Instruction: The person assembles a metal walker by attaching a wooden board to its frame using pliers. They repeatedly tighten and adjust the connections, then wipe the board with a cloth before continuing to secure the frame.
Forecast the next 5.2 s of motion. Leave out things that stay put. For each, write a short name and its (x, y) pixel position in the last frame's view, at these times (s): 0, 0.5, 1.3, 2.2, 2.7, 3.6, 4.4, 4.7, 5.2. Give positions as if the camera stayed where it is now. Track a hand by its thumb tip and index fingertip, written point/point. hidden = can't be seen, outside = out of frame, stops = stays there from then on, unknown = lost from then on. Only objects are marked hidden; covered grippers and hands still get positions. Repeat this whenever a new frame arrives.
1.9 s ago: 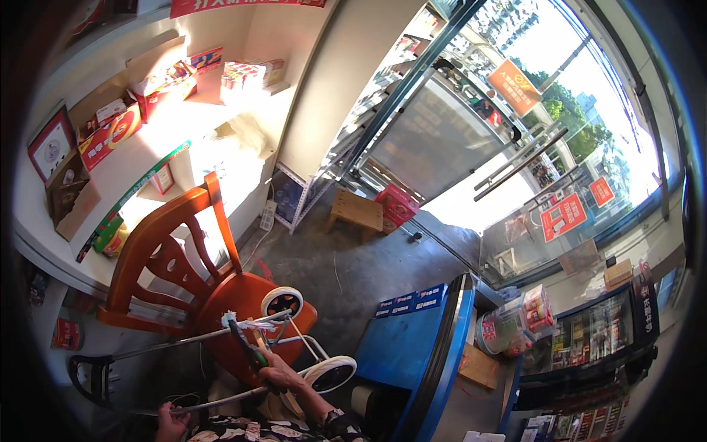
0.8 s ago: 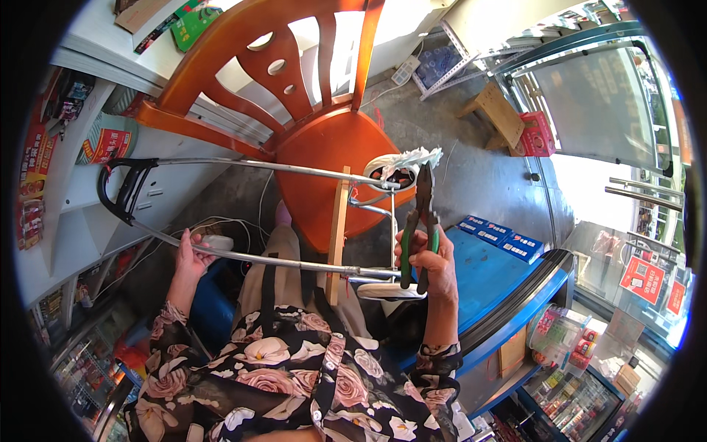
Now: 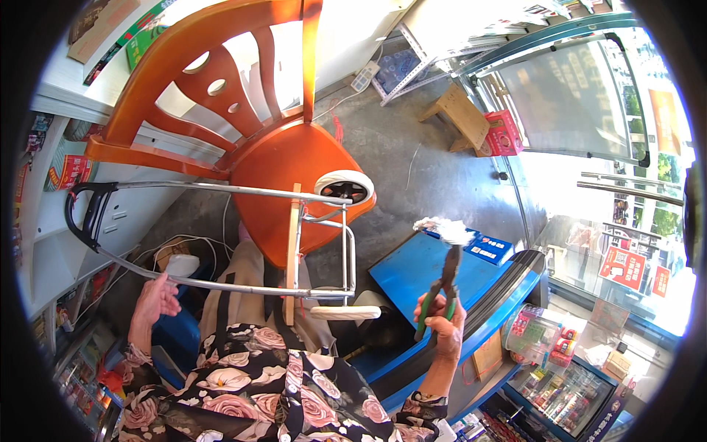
metal walker frame with white wheels: (243, 241) (256, 231) stops
green-handled pliers: (444, 287) (373, 248) (344, 247) (344, 238) (345, 232) (346, 221) (340, 206) stops
white cloth strip: (444, 229) (344, 205) (328, 208) (326, 204) (326, 200) (330, 194) (328, 194) stops
narrow wooden board: (293, 254) (297, 220) stops
left hand: (165, 271)/(175, 290) (245, 227)/(242, 216) (320, 218)/(324, 220) (315, 209)/(322, 215) (311, 207)/(320, 207) (327, 214)/(319, 199) (326, 215)/(320, 204) stops
right hand: (431, 320)/(432, 286) (385, 276)/(371, 259) (360, 270)/(344, 254) (360, 261)/(344, 249) (363, 254)/(345, 241) (358, 238)/(347, 228) (364, 223)/(344, 199) (373, 220)/(347, 196) (368, 216)/(346, 194)

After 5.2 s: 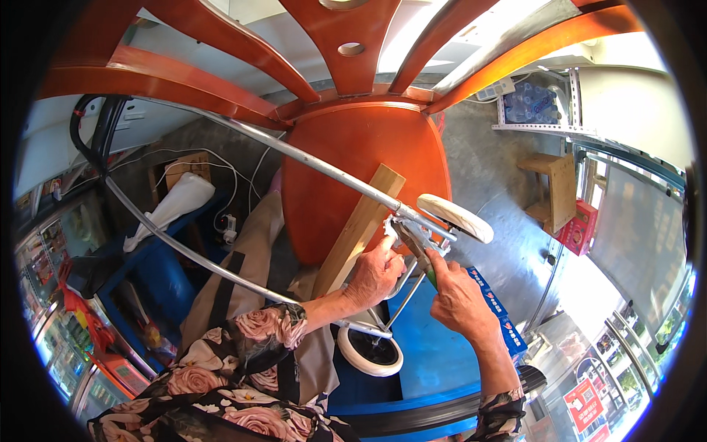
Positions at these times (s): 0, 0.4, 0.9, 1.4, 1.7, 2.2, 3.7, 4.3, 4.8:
metal walker frame with white wheels: (296, 227) (296, 227) (300, 229) (297, 229) (299, 229) (292, 235) (300, 236) (301, 243) (305, 243)
green-handled pliers: (424, 260) (414, 257) (407, 255) (407, 257) (409, 258) (405, 256) (412, 257) (410, 262) (379, 277)
narrow wooden board: (357, 232) (357, 232) (349, 247) (349, 250) (349, 251) (347, 251) stops
left hand: (399, 259)/(399, 241) (391, 255)/(392, 241) (397, 175)/(383, 154) (407, 178)/(393, 177) (404, 182)/(388, 180) (396, 184)/(381, 176) (408, 173)/(396, 173) (407, 170)/(400, 159) (407, 168)/(402, 156)
right hand: (448, 294)/(437, 250) (429, 296)/(440, 264) (423, 293)/(434, 273) (423, 295)/(433, 277) (423, 295)/(436, 276) (422, 290)/(427, 277) (426, 289)/(430, 280) (422, 296)/(419, 301) (373, 307)/(356, 295)

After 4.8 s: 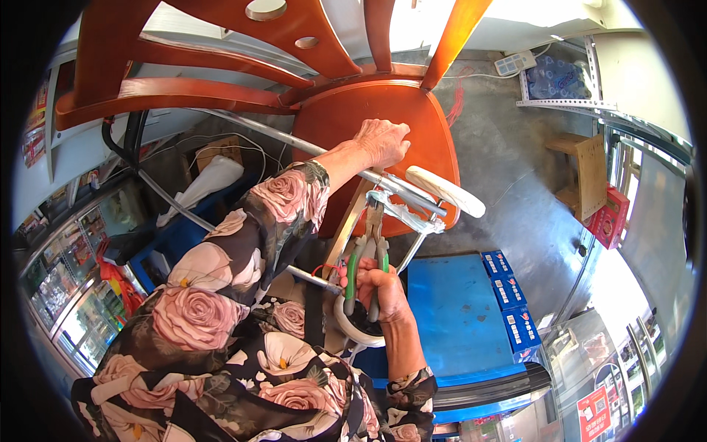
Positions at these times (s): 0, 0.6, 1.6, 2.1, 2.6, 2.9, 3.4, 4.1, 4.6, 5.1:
metal walker frame with white wheels: (309, 215) (311, 209) (303, 206) (292, 208) (292, 208) (292, 208) (281, 204) (295, 207) stops
green-handled pliers: (370, 249) (358, 244) (369, 249) (368, 252) (373, 245) (379, 237) (383, 226) (389, 235) (380, 239) (379, 244)
narrow wooden board: (351, 219) (350, 212) (352, 214) (362, 195) (362, 195) (362, 195) (353, 217) (351, 220) (343, 229) (342, 231)
left hand: (406, 144)/(403, 132) (401, 142)/(398, 128) (416, 153)/(402, 141) (388, 226)/(384, 235) (398, 205)/(391, 221) (400, 199)/(395, 214) (354, 146)/(364, 142) (425, 153)/(402, 152) (416, 153)/(396, 146) (405, 148)/(391, 149)
right hand: (361, 276)/(347, 264) (360, 276)/(340, 251) (379, 284)/(351, 258) (379, 280)/(350, 259) (367, 267)/(375, 263) (363, 260)/(401, 258) (370, 257)/(400, 256) (382, 267)/(413, 260) (391, 269)/(415, 262) (371, 281)/(399, 273)

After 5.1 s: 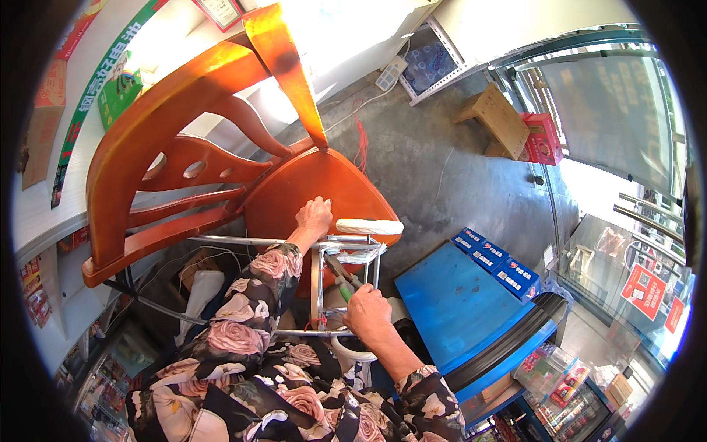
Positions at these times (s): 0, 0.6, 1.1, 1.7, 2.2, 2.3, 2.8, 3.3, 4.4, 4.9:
metal walker frame with white wheels: (276, 285) (282, 285) (288, 287) (290, 286) (304, 277) (312, 274) (316, 275) (294, 276) (312, 308) (312, 308)
green-handled pliers: (344, 281) (348, 288) (329, 299) (317, 297) (301, 291) (300, 283) (304, 286) (307, 288) (311, 281) (320, 259)
white cloth strip: (353, 255) (363, 263) (353, 272) (346, 280) (334, 273) (332, 270) (337, 274) (342, 276) (341, 266) (344, 264)
narrow wooden board: (316, 285) (314, 289) (307, 284) (262, 298) hidden hidden hidden hidden hidden hidden
left hand: (330, 202)/(321, 207) (327, 202)/(319, 209) (318, 199)/(311, 206) (309, 191)/(299, 192) (295, 194)/(293, 191) (304, 188)/(296, 190) (300, 182)/(293, 188) (298, 185)/(300, 183) (312, 239)/(322, 250) (313, 231)/(320, 238)
right hand: (352, 310)/(370, 294) (354, 316)/(349, 319) (339, 318)/(316, 312) (319, 316)/(299, 304) (304, 305)/(287, 297) (302, 303)/(287, 295) (306, 302)/(291, 293) (306, 297)/(294, 292) (320, 291)/(312, 296) (317, 287)/(337, 284)

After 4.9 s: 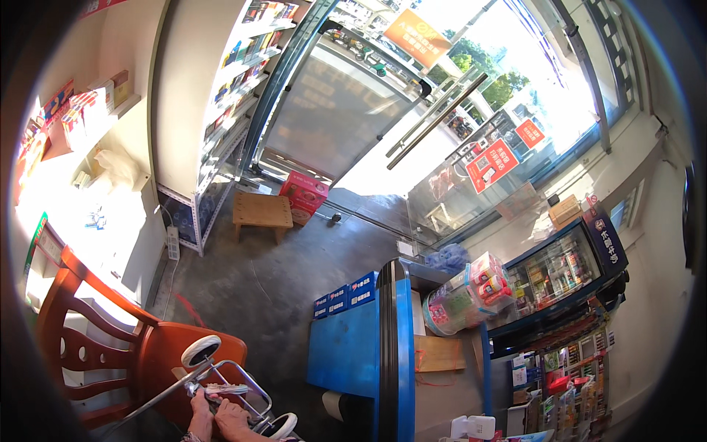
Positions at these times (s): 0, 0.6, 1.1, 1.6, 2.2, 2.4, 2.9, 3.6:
metal walker frame with white wheels: (193, 411) (176, 432) (189, 433) (185, 435) (198, 426) (189, 421) (190, 406) (202, 402)
green-handled pliers: (212, 400) (220, 405) (231, 401) (230, 391) (220, 398) (220, 398) (216, 399) (211, 404)
narrow wooden board: hidden (204, 405) (213, 411) (205, 405) (220, 414) (218, 412) hidden hidden
left hand: (196, 386)/(206, 388) (160, 387)/(159, 383) (202, 402)/(192, 391) (219, 395)/(219, 396) (191, 382)/(189, 383) (193, 385)/(185, 381) (179, 367)/(168, 369) (173, 372)/(171, 375)
right hand: (222, 417)/(231, 406) (240, 427)/(241, 409) (251, 424)/(245, 401) (251, 405)/(244, 390) (240, 411)/(239, 400) (237, 410)/(238, 402) (230, 404)/(234, 400) (232, 415)/(227, 409)

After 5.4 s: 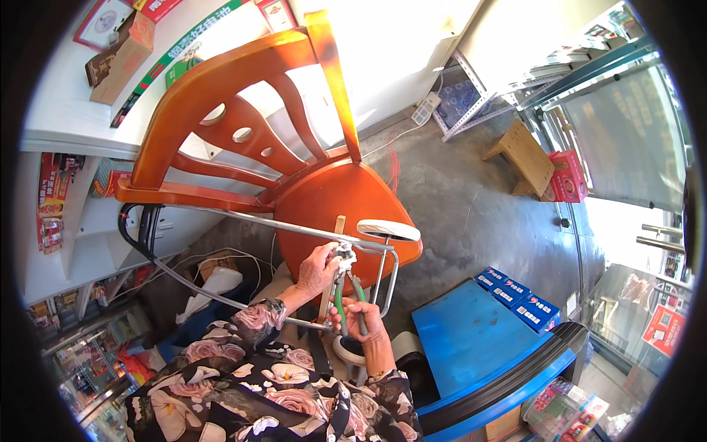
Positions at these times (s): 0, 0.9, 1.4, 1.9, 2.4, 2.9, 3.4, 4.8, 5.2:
metal walker frame with white wheels: (282, 271) (282, 271) (282, 271) (282, 271) (292, 279) (294, 282) (291, 284) (304, 289) (298, 279)
green-handled pliers: (346, 293) (362, 289) (360, 280) (359, 274) (368, 276) (365, 281) (362, 286) (351, 288) (332, 291)
white cloth strip: (345, 259) (352, 252) (350, 247) (345, 259) (343, 261) (344, 262) (342, 267) (344, 254) (332, 248)
narrow wooden board: (330, 271) (321, 267) (321, 267) (321, 267) (330, 281) (329, 285) (328, 284) (329, 290) (293, 295)
left hand: (335, 260)/(334, 247) (368, 260)/(371, 269) (365, 256)/(366, 262) (335, 224)/(332, 221) (350, 223)/(346, 220) (358, 210)/(348, 207) (354, 207)/(348, 208) (349, 209)/(345, 209) (342, 197)/(336, 195)
right hand: (353, 306)/(331, 299) (371, 303)/(351, 303) (358, 308)/(382, 285) (365, 301)/(383, 286) (384, 303)/(396, 280) (379, 310)/(393, 287) (373, 313)/(387, 293) (366, 310)/(336, 308) (332, 308)/(313, 303)

